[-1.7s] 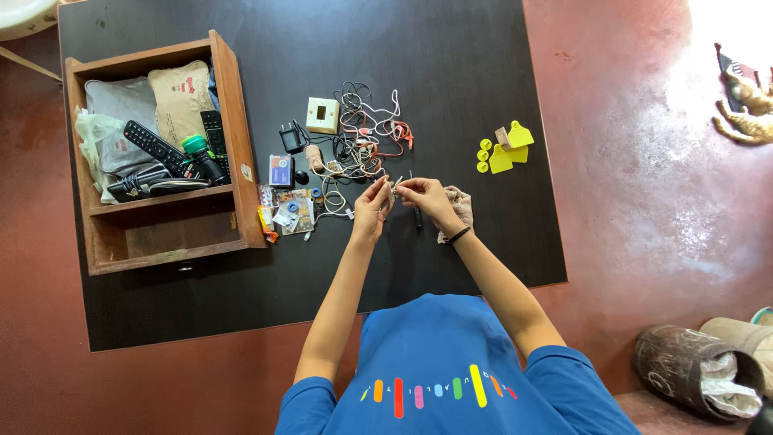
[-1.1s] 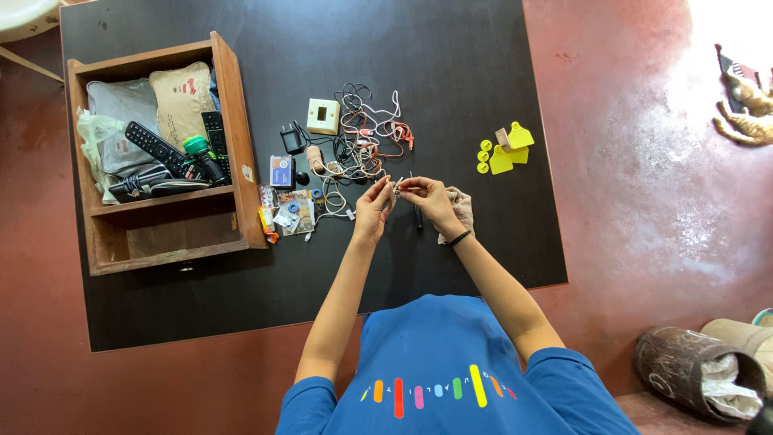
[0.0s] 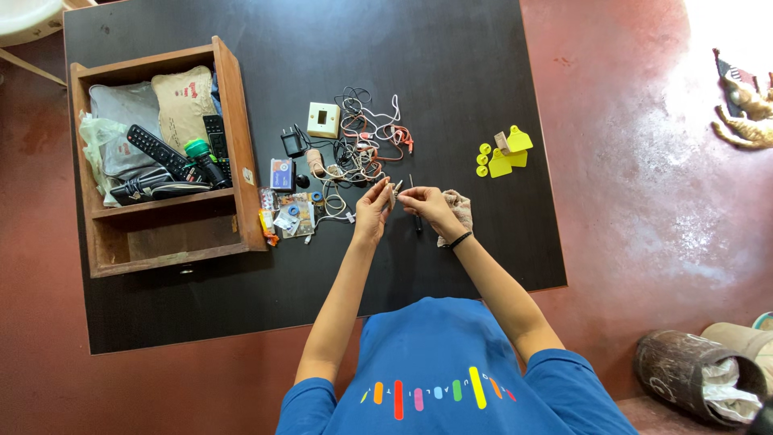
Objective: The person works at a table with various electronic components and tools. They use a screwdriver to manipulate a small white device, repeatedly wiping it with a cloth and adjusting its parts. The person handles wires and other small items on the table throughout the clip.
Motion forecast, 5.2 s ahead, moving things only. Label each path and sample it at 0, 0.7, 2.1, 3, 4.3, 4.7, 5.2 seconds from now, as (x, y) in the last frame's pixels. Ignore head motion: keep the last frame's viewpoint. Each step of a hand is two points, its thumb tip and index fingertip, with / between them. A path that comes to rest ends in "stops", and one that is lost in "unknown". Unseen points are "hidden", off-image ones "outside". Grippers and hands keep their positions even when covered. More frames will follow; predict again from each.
small white electrical switch: (391, 198) (390, 199) (392, 199) (391, 201) (379, 204) (346, 209) (333, 213)
left hand: (387, 188)/(388, 180) (386, 188)/(386, 179) (388, 189)/(388, 181) (387, 191)/(387, 183) (376, 192)/(377, 186) (337, 201)/(338, 195) (324, 206)/(326, 201)
right hand: (402, 198)/(399, 198) (401, 196)/(398, 195) (401, 199)/(403, 191) (401, 202)/(404, 190) (416, 200)/(411, 195) (406, 200)/(405, 202) (373, 200)/(375, 200)

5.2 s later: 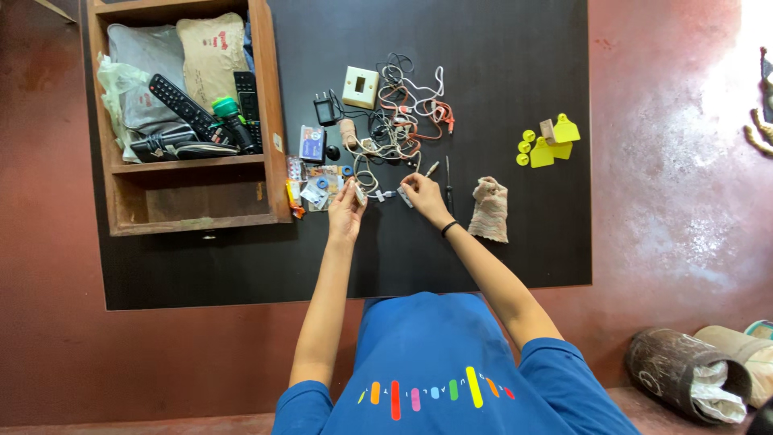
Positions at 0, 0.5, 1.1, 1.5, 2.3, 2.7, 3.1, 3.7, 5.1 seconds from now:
small white electrical switch: (359, 193) (354, 191) (359, 195) (365, 194) (395, 198) (412, 198) (414, 204) (425, 202) hidden
beige cloth rag: (489, 210) (489, 210) (489, 210) (489, 210) (489, 210) (489, 210) (489, 210) (485, 209) (467, 199)
left hand: (350, 185)/(352, 180) (346, 183)/(350, 178) (350, 186)/(355, 179) (357, 186)/(361, 180) (386, 188)/(390, 183) (405, 189)/(407, 183) (406, 195)/(409, 189) (420, 194)/(419, 187) (460, 175)/(461, 166)
right hand: (404, 184)/(405, 183) (379, 169)/(378, 167) (383, 172)/(386, 172) (383, 174)/(384, 169) (451, 166)/(456, 162) (467, 164)/(465, 161) (466, 164)/(461, 161) (490, 206)/(489, 190) (482, 186)/(477, 172)

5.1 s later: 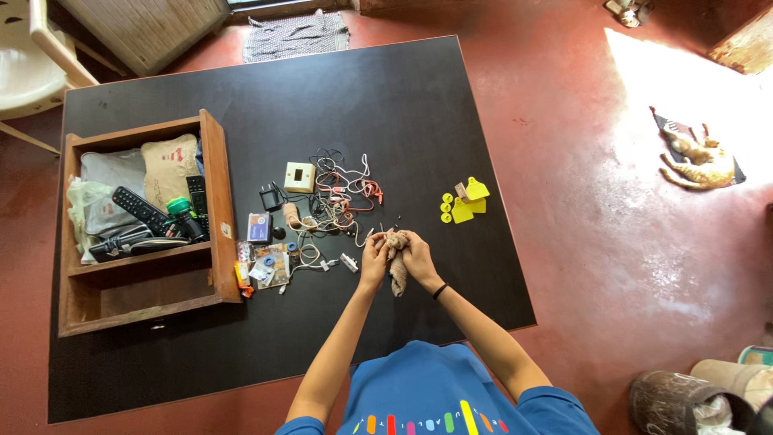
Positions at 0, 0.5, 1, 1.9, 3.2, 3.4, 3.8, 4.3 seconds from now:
left hand: (389, 241)/(389, 234) (387, 239)/(391, 233) (383, 238)/(390, 231) (387, 241)/(390, 230) (375, 237)/(384, 235) stops
right hand: (406, 245)/(399, 234) (398, 250)/(396, 242) (403, 249)/(398, 241) (400, 252)/(395, 240) (397, 249)/(395, 239) (400, 247)/(401, 235) (393, 254)/(383, 243) (395, 250)/(390, 239)

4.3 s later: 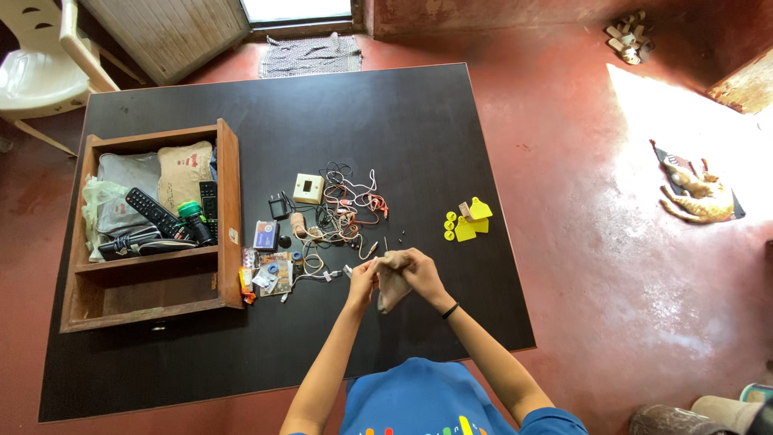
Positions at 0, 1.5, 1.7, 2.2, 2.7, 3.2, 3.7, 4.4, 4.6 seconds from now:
beige cloth rag: (391, 280) (398, 279) (398, 275) (397, 278) (401, 276) (406, 269) (389, 268) (397, 268) (394, 271)
right hand: (399, 268)/(395, 257) (409, 263)/(403, 255) (406, 259)/(404, 248) (403, 261)/(399, 256) (404, 270)/(403, 260) (413, 258)/(411, 248) (400, 271)/(389, 258) (409, 258)/(404, 249) (398, 267)/(393, 253)

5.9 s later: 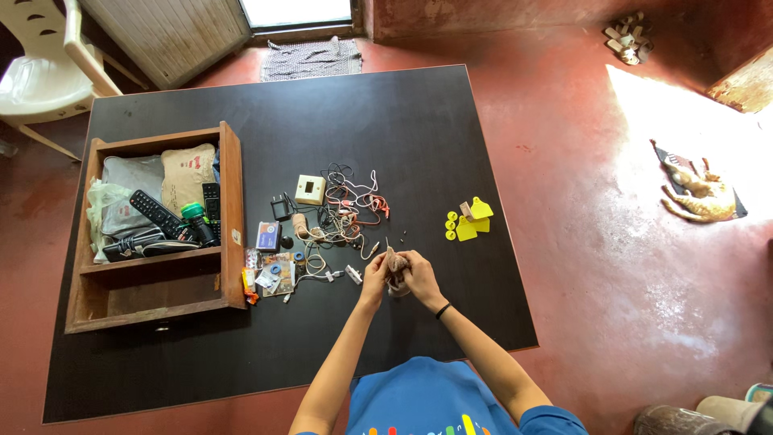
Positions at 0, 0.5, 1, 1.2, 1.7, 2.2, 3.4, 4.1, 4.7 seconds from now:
beige cloth rag: (395, 272) (382, 263) (384, 278) (400, 285) (391, 282) (395, 278) (433, 274) (447, 275) (447, 275)
left hand: (387, 255)/(394, 252) (381, 259)/(386, 255) (371, 249)/(379, 249) (369, 251)/(375, 251) (378, 251)/(388, 245) (384, 252)/(396, 252) (372, 257)/(381, 254) (383, 260)/(386, 257) (388, 258)/(392, 257)
right hand: (404, 266)/(399, 255) (395, 270)/(387, 251) (396, 285)/(382, 270) (407, 277)/(393, 268) (395, 268)/(387, 262) (400, 266)/(395, 255) (442, 279)/(434, 268) (420, 246)/(419, 245) (410, 248)/(408, 245)

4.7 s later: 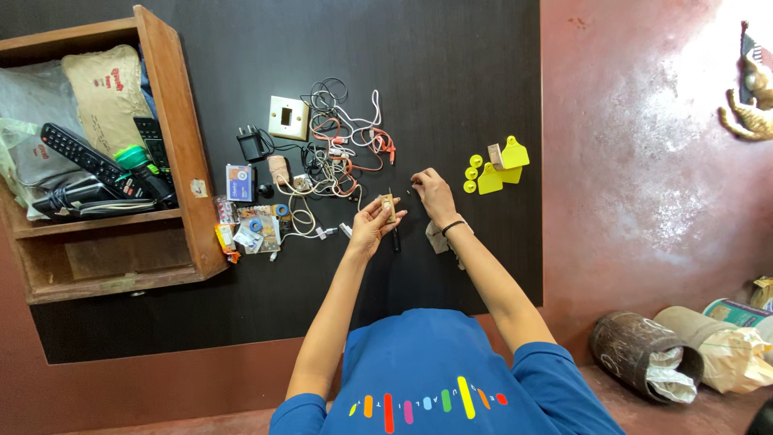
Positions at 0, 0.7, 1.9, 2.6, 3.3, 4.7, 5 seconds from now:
small white electrical switch: (386, 208) (388, 213) (400, 236) (402, 238) (396, 229) (400, 235) (399, 235)
tiny metal screw: (412, 184) (414, 205) (408, 239) (407, 243) (407, 248) hidden hidden
left hand: (388, 205)/(392, 196) (381, 201)/(395, 201) (399, 228)/(401, 216) (407, 233)/(411, 221) (393, 226)/(401, 215) (396, 227)/(406, 218) (394, 227)/(407, 221)
right hand: (415, 185)/(413, 180) (417, 204)/(414, 199) (412, 234)/(409, 226) (413, 230)/(410, 223) (413, 238)/(411, 229) (409, 239)/(415, 238) (408, 237)/(413, 238)

